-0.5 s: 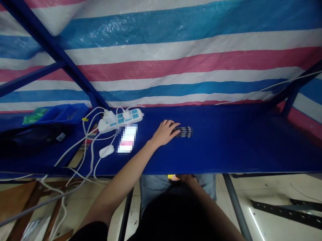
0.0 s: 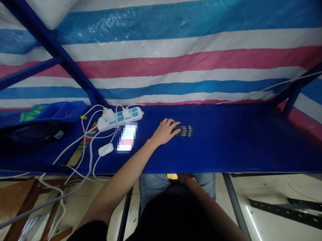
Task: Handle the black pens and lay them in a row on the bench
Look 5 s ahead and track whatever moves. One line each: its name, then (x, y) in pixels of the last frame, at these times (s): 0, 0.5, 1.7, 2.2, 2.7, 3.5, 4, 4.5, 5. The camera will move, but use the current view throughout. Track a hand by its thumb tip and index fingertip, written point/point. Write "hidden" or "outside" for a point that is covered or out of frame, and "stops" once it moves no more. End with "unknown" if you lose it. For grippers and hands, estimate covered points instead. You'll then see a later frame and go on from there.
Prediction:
black pen: (183, 127) (183, 127) (180, 125) (181, 126) (181, 126) (180, 128) (179, 120) stops
left hand: (180, 130)/(181, 123) (180, 129)/(181, 123) (177, 125)/(178, 123) (180, 130)/(180, 118) (175, 119)/(178, 117) (179, 136)/(181, 128) (173, 121)/(175, 119) (174, 121)/(174, 122) (172, 120)/(172, 121)

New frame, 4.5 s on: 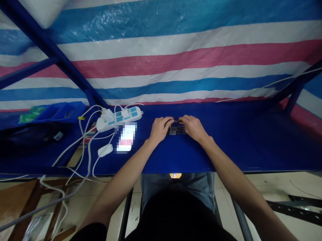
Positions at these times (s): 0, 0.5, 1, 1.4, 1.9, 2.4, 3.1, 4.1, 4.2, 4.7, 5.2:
left hand: (173, 121)/(173, 121) (171, 119)/(172, 121) (171, 119)/(171, 121) (172, 120)/(173, 118) (172, 120)/(172, 119) (166, 116)/(167, 117) (174, 122)/(174, 123) (173, 121)/(172, 121) (173, 121)/(172, 119) (172, 120)/(172, 118) (172, 120)/(173, 124)
right hand: (183, 122)/(176, 121) (179, 121)/(177, 120) (180, 121)/(177, 120) (181, 121)/(178, 120) (181, 121)/(177, 119) (187, 117)/(184, 116) (180, 123)/(177, 122) (180, 122)/(179, 122) stops

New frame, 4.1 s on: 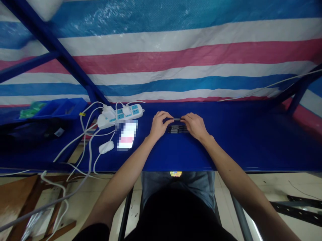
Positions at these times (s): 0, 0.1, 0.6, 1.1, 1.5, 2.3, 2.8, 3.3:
right hand: (181, 120)/(181, 120) (182, 120)/(181, 120) (182, 120)/(181, 120) (182, 120)/(182, 121) (197, 105)/(187, 111) (196, 106)/(187, 112) (185, 119)/(186, 119) (181, 137)/(183, 134)

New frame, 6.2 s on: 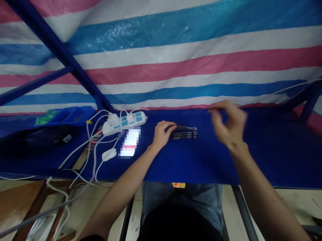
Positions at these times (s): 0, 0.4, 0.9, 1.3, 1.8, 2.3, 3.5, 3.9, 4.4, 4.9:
black pen: (185, 127) (182, 123) (182, 124) (180, 123) (181, 124) (181, 125) (181, 123) (181, 121) (182, 126) (182, 125)
left hand: (176, 125)/(176, 126) (177, 124)/(178, 123) (176, 123)/(175, 128) (177, 124)/(176, 123) (176, 123)/(176, 125) (176, 124)/(177, 125) (173, 121)/(173, 126) (171, 120)/(172, 122) (178, 125)/(176, 129) (176, 124)/(176, 128)

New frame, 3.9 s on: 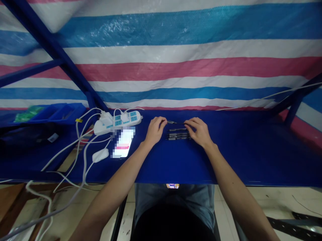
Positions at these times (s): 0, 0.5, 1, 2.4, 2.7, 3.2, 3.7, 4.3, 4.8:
black pen: (177, 123) (177, 128) (177, 126) (178, 127) (178, 123) (180, 123) (179, 121) (178, 128) (179, 129)
left hand: (167, 121)/(167, 123) (174, 126)/(172, 130) (172, 125)/(172, 129) (173, 127)/(173, 127) (170, 123)/(170, 123) (171, 124)/(171, 123) (169, 123)/(170, 121) (177, 141)/(177, 124) (178, 139)/(180, 126)
right hand: (186, 125)/(183, 124) (181, 128)/(179, 129) (183, 127)/(181, 128) (182, 127)/(180, 129) (182, 123)/(184, 124) (198, 112)/(191, 121) (188, 119)/(187, 119) (178, 140)/(179, 127) (178, 139)/(178, 128)

